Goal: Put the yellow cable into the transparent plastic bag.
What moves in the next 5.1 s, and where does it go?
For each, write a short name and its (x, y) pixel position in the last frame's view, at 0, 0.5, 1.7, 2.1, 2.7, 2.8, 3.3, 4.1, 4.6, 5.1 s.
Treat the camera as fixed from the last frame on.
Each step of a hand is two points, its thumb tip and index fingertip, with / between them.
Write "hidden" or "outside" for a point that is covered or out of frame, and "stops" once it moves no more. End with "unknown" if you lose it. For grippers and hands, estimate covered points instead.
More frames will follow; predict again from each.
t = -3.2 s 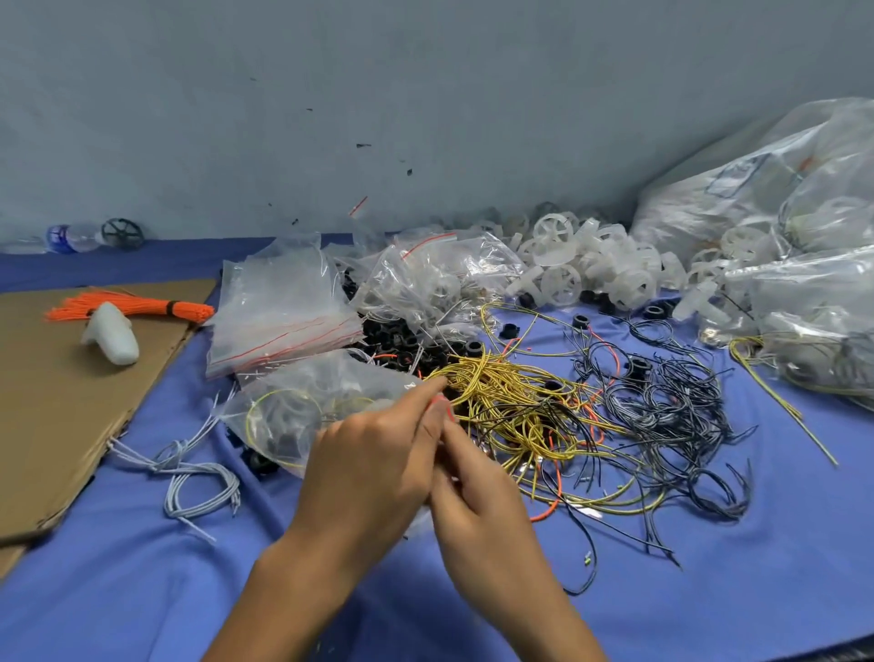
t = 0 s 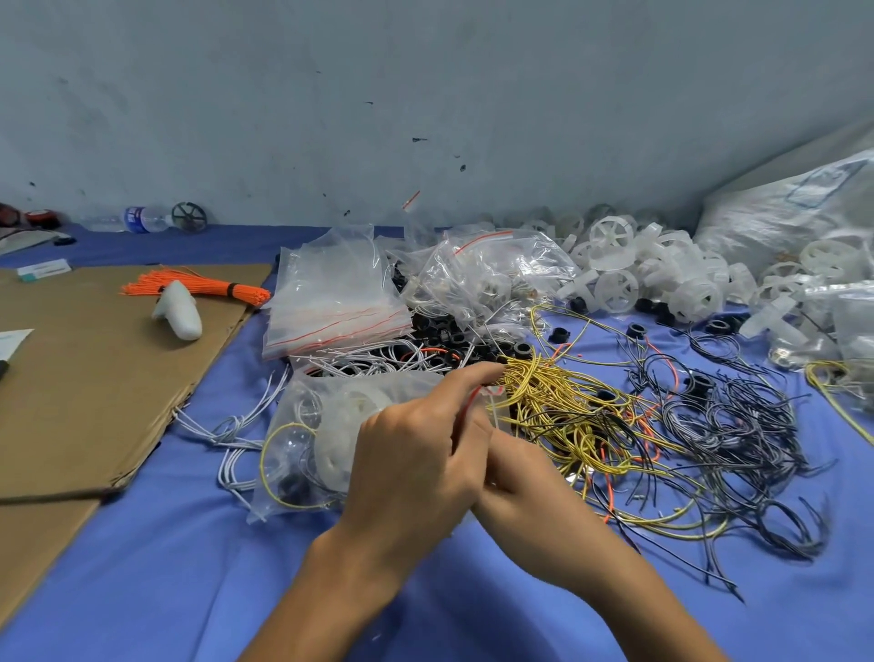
clear zip bag filled with parts: (341, 437) (358, 438) (349, 431) (338, 434) (300, 444) (314, 454) (495, 502) (671, 460) (702, 466) (695, 458)
small clear packet of metal parts: (512, 263) (512, 263) (540, 228) (494, 374) (456, 409) hidden hidden hidden hidden hidden
left hand: (479, 397)/(504, 364) (489, 404)/(507, 372) (460, 380)/(464, 325) (447, 359)/(452, 328) (448, 391)/(447, 366) (472, 448)/(485, 407) (583, 360)/(591, 350) (537, 306)/(511, 307) (615, 407)/(580, 357) (564, 384)/(562, 384)
right hand: (443, 463)/(432, 464) (498, 507)/(482, 501) (540, 254)/(532, 229) (497, 446)/(468, 423) (410, 519)/(377, 517) (410, 495)/(399, 493) (554, 392)/(553, 377) (809, 257)/(833, 268) (815, 316)/(831, 327) (846, 276)/(808, 268)

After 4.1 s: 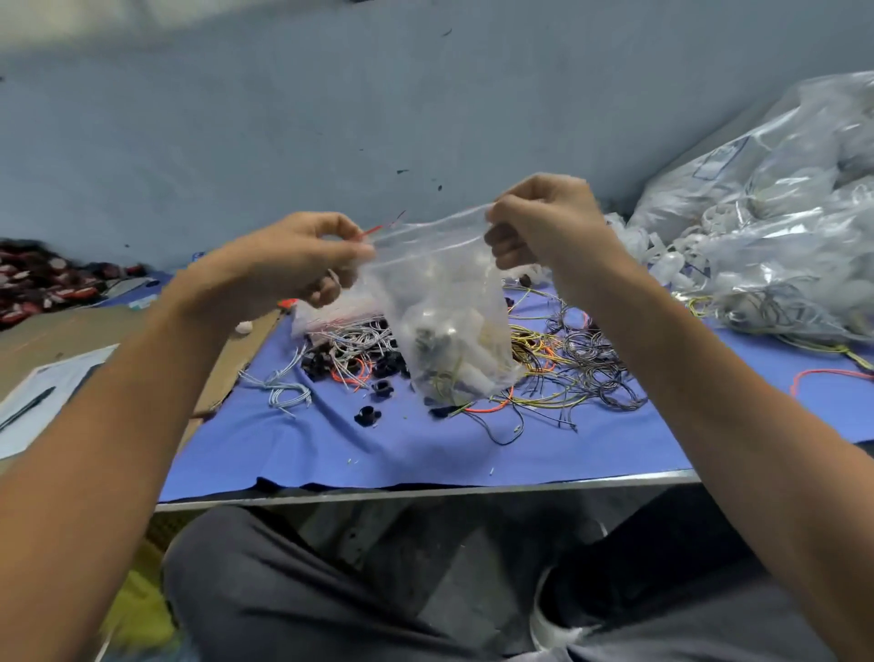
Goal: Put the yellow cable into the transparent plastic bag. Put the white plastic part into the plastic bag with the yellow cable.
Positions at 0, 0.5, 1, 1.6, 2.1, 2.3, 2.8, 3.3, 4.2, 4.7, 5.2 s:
clear zip bag filled with parts: (448, 314) (499, 332) (499, 331) (504, 355) (504, 356) (505, 352) (498, 351) (498, 338) (573, 311) outside hidden
left hand: (374, 252)/(364, 254) (444, 304)/(434, 285) (425, 299)/(423, 298) (439, 295)/(439, 298) (443, 295)/(441, 304) (445, 292)/(442, 301) (453, 298)/(448, 301) (448, 298)/(439, 304) (580, 276)/(579, 277) (477, 354)/(480, 343) unknown
right hand: (491, 219)/(493, 222) (540, 247)/(541, 251) (546, 225)/(541, 224) (452, 295)/(450, 295) (454, 285)/(458, 290) (461, 282)/(466, 285) (479, 283)/(480, 284) (558, 263)/(566, 260) (581, 332)/(568, 319) outside unknown

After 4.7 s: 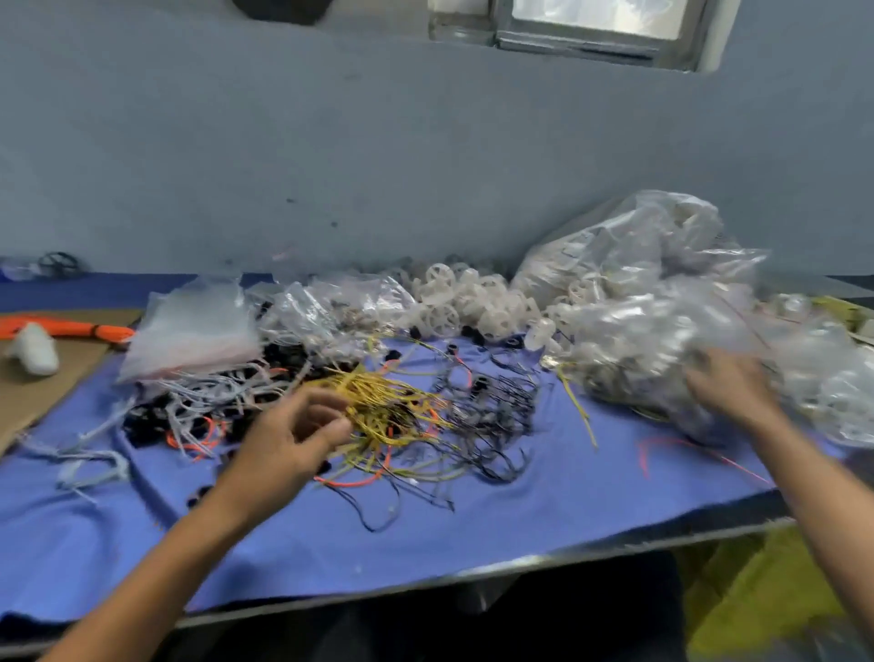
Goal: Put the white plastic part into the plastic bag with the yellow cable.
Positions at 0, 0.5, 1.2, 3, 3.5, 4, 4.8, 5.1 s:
clear zip bag with red seal: (195, 330) (195, 330) hidden hidden hidden (273, 384) (302, 353) (303, 354)

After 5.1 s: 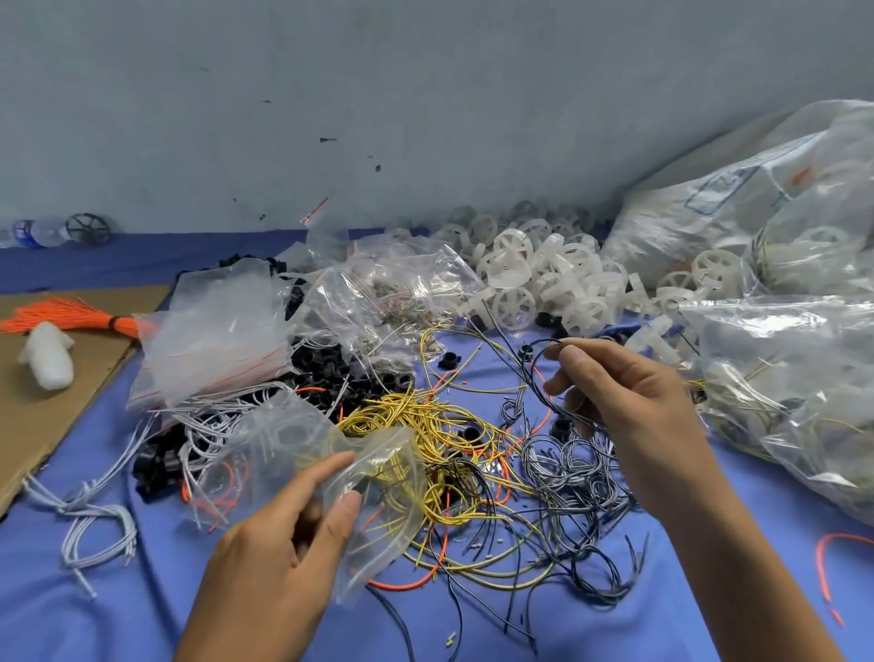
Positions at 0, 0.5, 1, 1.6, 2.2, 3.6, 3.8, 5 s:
clear zip bag with red seal: (321, 478) (318, 482) (317, 479) (314, 479) (317, 478) (206, 496) (225, 531) (241, 511)
thin black cable: (533, 366) (490, 444) (480, 502) (614, 332) (527, 302) stops
left hand: (360, 515)/(363, 449) (344, 506)/(352, 449) (343, 508)/(356, 460) (344, 511)/(359, 462) (355, 521)/(361, 463) (303, 532)/(326, 460) (205, 491)/(221, 431) (203, 433)/(216, 431)
right hand: (571, 355)/(546, 353) (504, 426)/(487, 422) (510, 502)/(490, 499) (636, 337)/(626, 319) (602, 388)/(594, 372) (258, 564)/(199, 500) (261, 506)/(231, 504) (253, 523)/(250, 511)

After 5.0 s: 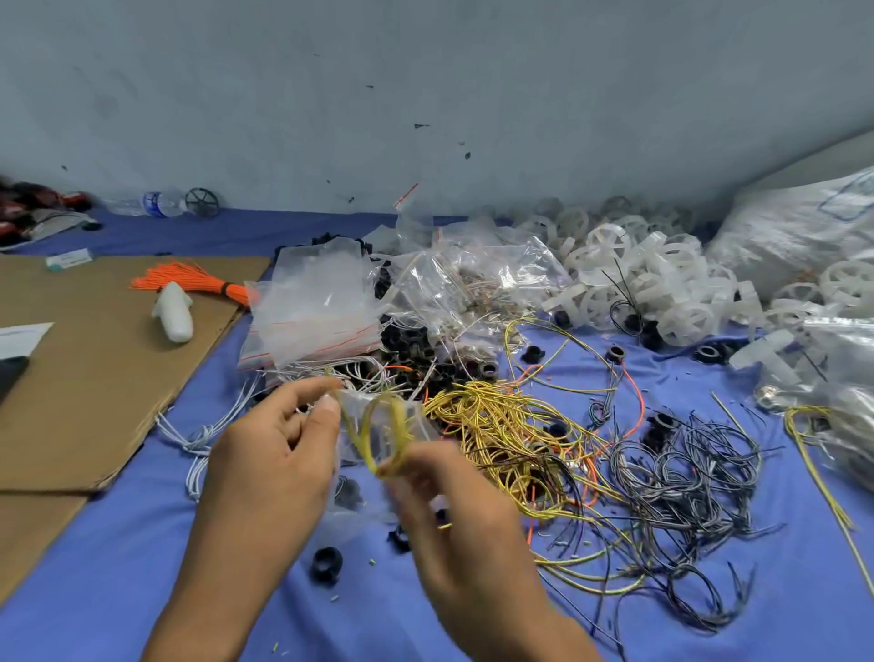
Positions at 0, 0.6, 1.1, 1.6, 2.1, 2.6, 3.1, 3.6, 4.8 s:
clear zip bag with red seal: (362, 471) (341, 456) (294, 471) (302, 480) (337, 464) (349, 460) (339, 447) (376, 453) (359, 434)
coiled yellow cable: (381, 433) (324, 464) (312, 460) (317, 472) (340, 471) (349, 464) hidden hidden (393, 426)
coiled white cable: hidden hidden (373, 386) (378, 386) (443, 335) (456, 313) (327, 440) hidden (340, 447)
left hand: (333, 395)/(343, 394) (316, 426)/(334, 396) (225, 423)/(249, 382) (249, 419)/(271, 402) (305, 392)/(325, 383) (314, 385)/(334, 377) (314, 375)/(334, 372) (366, 397)/(385, 396) (319, 329)/(332, 323)
right hand: (385, 483)/(381, 473) (321, 521)/(297, 477) (396, 413)/(392, 403) (389, 391)/(400, 386) (448, 349)/(445, 351) (458, 311)/(455, 327) (327, 469)/(332, 482) (330, 500)/(325, 473) (417, 317)/(436, 297)

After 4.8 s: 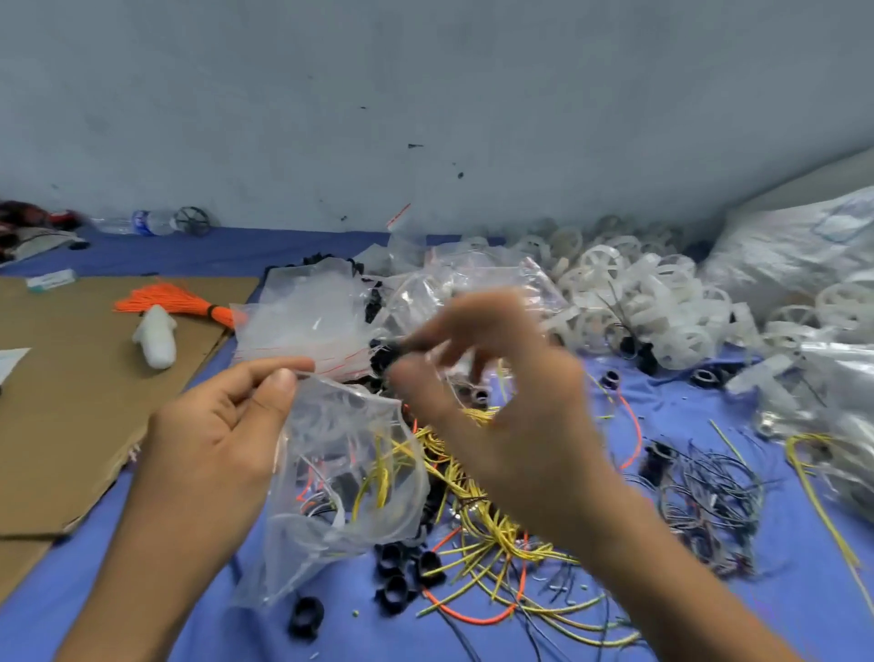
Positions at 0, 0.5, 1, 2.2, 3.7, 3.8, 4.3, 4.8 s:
clear zip bag with red seal: (341, 485) (338, 484) (333, 480) (339, 506) (293, 467) (289, 460) (321, 482) (304, 489)
coiled yellow cable: (378, 475) (386, 474) (384, 476) hidden (324, 471) (323, 466) (342, 468) hidden
black plastic ring: (388, 359) (336, 508) (336, 505) hidden hidden hidden hidden hidden
white plastic wheel: hidden hidden (677, 324) (399, 389) (293, 499) (291, 493) (309, 521) (299, 539)
small clear packet of metal parts: (498, 284) (498, 284) (498, 284) hidden (496, 290) (494, 297) (475, 252) (320, 440)
left hand: (299, 371)/(314, 363) (263, 374)/(287, 361) (267, 392)/(281, 378) (302, 374)/(332, 372) (256, 362)/(271, 355) (224, 365)/(259, 350) (276, 360)/(307, 362) (266, 361)/(298, 361)
right hand: (402, 364)/(422, 342) (609, 318)/(601, 294) (685, 326)/(674, 315) (418, 349)/(383, 336) (491, 325)/(485, 324) (502, 315)/(494, 317) (541, 236)/(516, 236) (369, 462)/(336, 463)

